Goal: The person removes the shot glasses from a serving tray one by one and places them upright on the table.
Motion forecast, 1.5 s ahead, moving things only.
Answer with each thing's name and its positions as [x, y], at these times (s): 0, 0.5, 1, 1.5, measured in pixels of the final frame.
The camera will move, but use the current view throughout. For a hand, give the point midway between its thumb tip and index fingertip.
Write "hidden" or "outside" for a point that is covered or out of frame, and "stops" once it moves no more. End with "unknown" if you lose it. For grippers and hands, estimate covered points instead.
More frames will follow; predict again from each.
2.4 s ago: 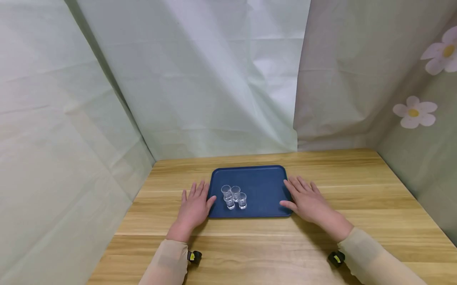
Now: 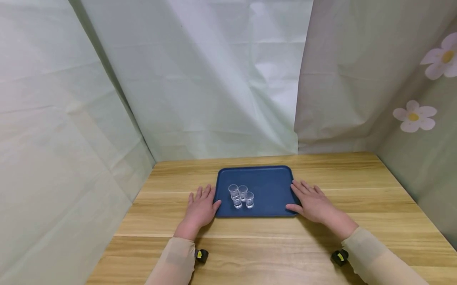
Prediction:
right hand: [281, 197] [281, 196] [274, 193] [261, 194]

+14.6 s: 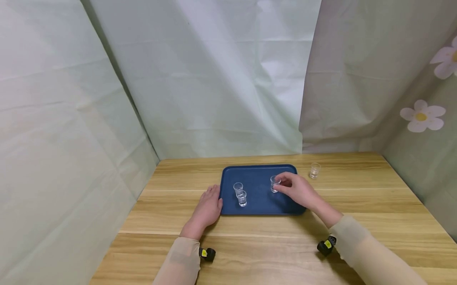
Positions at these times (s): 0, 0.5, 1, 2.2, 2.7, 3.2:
clear shot glass: [275, 184] [290, 183] [304, 183] [327, 175] [325, 174] [324, 171]
right hand: [267, 185] [281, 182] [295, 181] [320, 172] [319, 171] [318, 169]

